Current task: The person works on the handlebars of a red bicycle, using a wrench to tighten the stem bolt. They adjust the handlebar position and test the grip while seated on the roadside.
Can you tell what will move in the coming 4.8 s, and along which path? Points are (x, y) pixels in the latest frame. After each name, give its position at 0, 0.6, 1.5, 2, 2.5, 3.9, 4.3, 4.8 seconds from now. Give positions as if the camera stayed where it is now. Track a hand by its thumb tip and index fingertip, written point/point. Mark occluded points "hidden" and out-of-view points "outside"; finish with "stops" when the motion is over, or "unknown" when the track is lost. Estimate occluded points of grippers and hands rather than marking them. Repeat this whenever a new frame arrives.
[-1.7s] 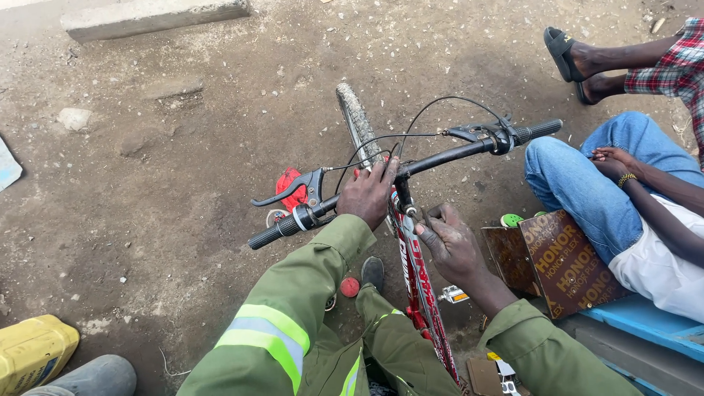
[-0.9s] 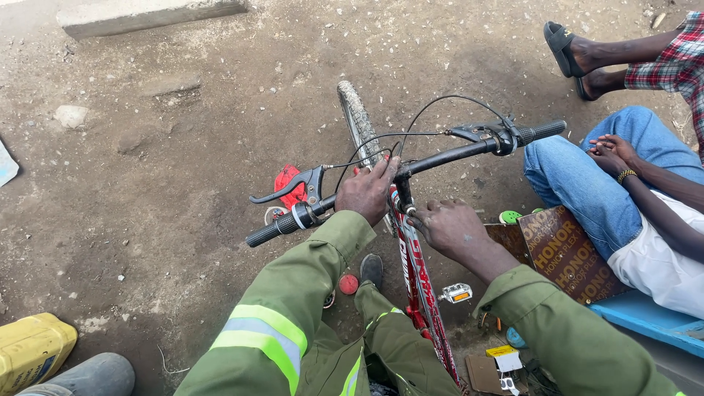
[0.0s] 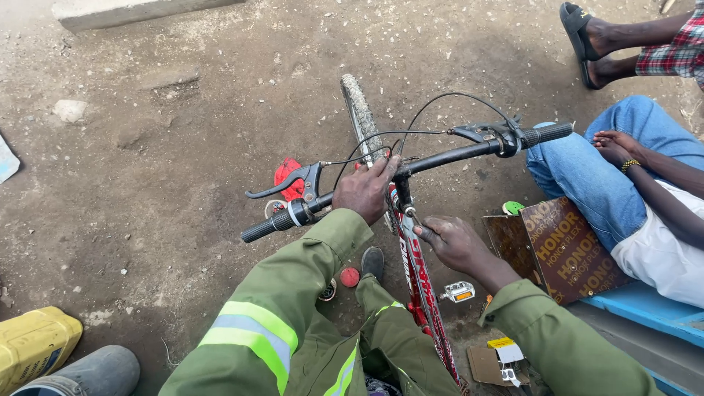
right hand: (416, 229)/(429, 240) (414, 226)/(431, 223) (413, 215)/(431, 220) (414, 223)/(428, 227) (414, 226)/(431, 232) (411, 228)/(429, 235) (417, 218)/(407, 237) (415, 235)/(423, 238)

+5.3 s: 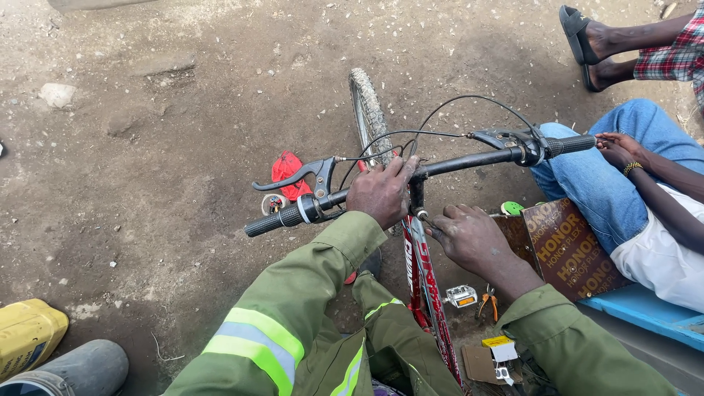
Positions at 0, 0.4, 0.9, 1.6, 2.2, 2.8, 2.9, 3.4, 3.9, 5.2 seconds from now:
right hand: (429, 231)/(437, 228) (423, 232)/(436, 228) (421, 223)/(415, 236) (428, 236)/(435, 230) (426, 232)/(434, 224) (421, 235)/(417, 246) (423, 237)/(423, 243) (427, 233)/(435, 232) (428, 229)/(435, 224) (436, 241)/(441, 247)

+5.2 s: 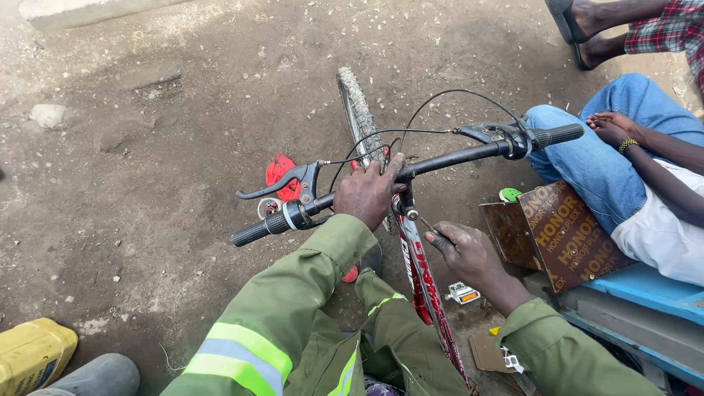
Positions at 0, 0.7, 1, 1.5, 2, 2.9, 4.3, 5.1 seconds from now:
metal Allen wrench: (427, 224) (425, 216) (421, 217) (412, 220) (415, 233) (422, 214) (435, 188) (416, 221)
right hand: (426, 234)/(432, 240) (427, 221)/(431, 217) (425, 223)/(431, 222) (411, 216)/(410, 238) (414, 239)/(420, 236) (417, 225)/(429, 219) (423, 220)/(432, 218) (411, 221)/(402, 235)

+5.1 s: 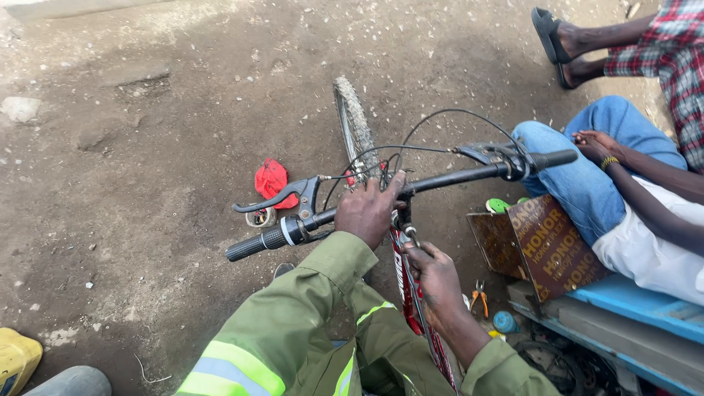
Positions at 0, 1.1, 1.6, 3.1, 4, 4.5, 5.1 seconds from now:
metal Allen wrench: (416, 242) (435, 216) (421, 239) (423, 236) (426, 224) (421, 241) (418, 239)
right hand: (411, 242)/(402, 255) (413, 244)/(426, 236) (412, 244)/(425, 242) (424, 247)/(432, 240) (414, 244)/(426, 233) (409, 242)/(421, 243) (414, 247)/(423, 240)

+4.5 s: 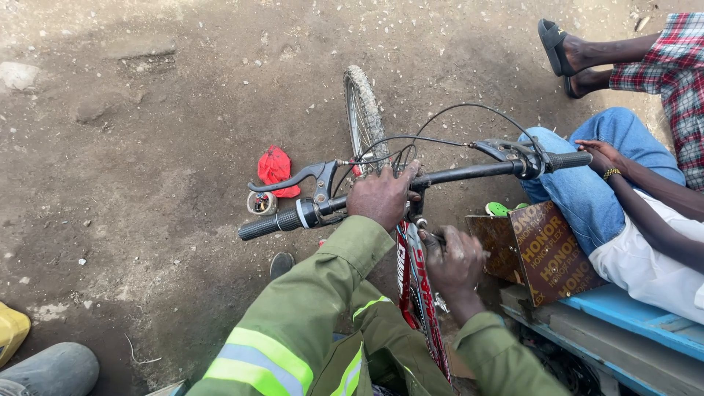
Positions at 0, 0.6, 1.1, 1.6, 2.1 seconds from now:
metal Allen wrench: (435, 236) (433, 234) (436, 232) (433, 220) (431, 222)

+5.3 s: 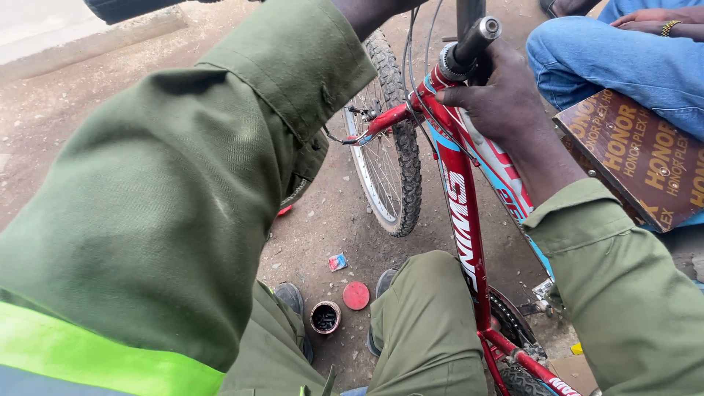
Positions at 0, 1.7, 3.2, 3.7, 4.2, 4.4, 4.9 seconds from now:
red bicycle: (453, 130) (441, 114) (456, 127) (467, 112) (439, 97) (413, 87) (368, 80)
metal Allen wrench: hidden hidden (523, 54) (351, 243) (493, 220) (554, 340) (430, 147)
right hand: (438, 96)/(451, 56) (432, 93)/(448, 63) (464, 98)/(503, 73) (334, 237)/(346, 233) (512, 174)/(464, 195) (639, 283)/(513, 245) (430, 124)/(425, 129)

